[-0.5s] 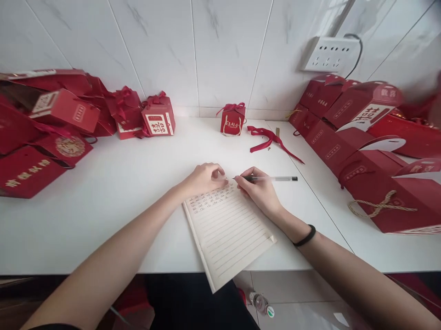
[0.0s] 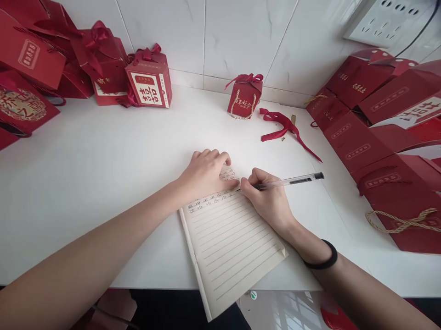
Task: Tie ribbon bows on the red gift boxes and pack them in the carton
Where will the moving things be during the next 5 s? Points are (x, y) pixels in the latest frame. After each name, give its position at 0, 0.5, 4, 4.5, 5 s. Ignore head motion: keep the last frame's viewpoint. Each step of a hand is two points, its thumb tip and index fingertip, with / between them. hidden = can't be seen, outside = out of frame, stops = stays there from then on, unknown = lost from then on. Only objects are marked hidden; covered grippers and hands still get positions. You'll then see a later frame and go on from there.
clear pen with black grip: (283, 182) (282, 180) (268, 194) stops
red gift box with cream label and red cord handles: (150, 81) (150, 81) (146, 74) (190, 101) hidden
left hand: (237, 181)/(228, 168) (240, 183)/(228, 168) (161, 86)/(127, 65) (153, 83)/(160, 86) unknown

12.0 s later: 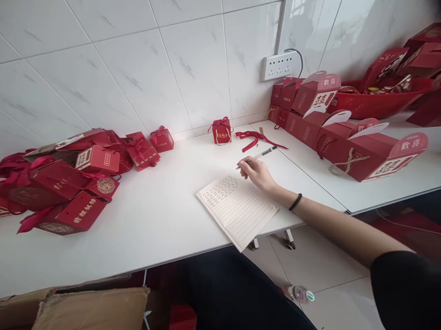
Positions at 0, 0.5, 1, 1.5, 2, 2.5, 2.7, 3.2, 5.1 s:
clear pen with black grip: (258, 156) (259, 160) (262, 167) (262, 165) (262, 165) (263, 165) (267, 157) (262, 169) (254, 183)
right hand: (240, 162)/(240, 167) (238, 171)/(244, 173) (239, 174)/(249, 178) (242, 177)/(251, 179) (242, 177)/(252, 178) (244, 174)/(253, 176) (244, 163)/(255, 168) (248, 163)/(247, 162) unknown

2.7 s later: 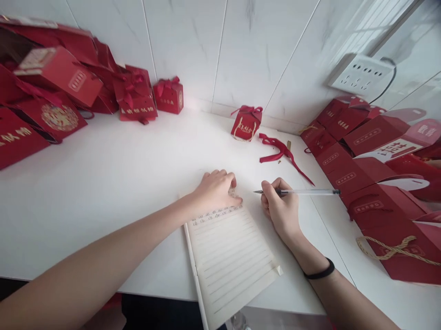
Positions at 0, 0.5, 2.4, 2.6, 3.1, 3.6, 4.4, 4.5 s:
clear pen with black grip: (297, 192) (278, 199) (258, 211) stops
small red gift box with bow and gold cord handles: (247, 123) (247, 123) hidden (233, 115) (231, 162) (231, 165) (228, 165) (227, 166)
left hand: (242, 202)/(234, 191) (230, 189)/(229, 186) (198, 170)/(204, 171) (196, 166)/(204, 166) (174, 131)/(188, 136) (215, 165)/(207, 163) (214, 170)/(207, 164) (214, 168)/(203, 165)
right hand: (263, 184)/(272, 197) (265, 185)/(262, 180) unknown

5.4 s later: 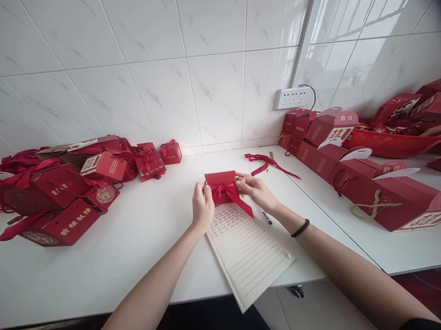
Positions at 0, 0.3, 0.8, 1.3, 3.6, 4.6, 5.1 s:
clear pen with black grip: (265, 214) (265, 214) (265, 214) (265, 214) hidden hidden (246, 192)
left hand: (206, 186)/(207, 194) (205, 186)/(207, 194) (205, 187)/(203, 196) (225, 207)/(211, 171) unknown
right hand: (236, 181)/(243, 192) (237, 180)/(243, 191) (230, 211)/(237, 166) (239, 208)/(236, 167) unknown

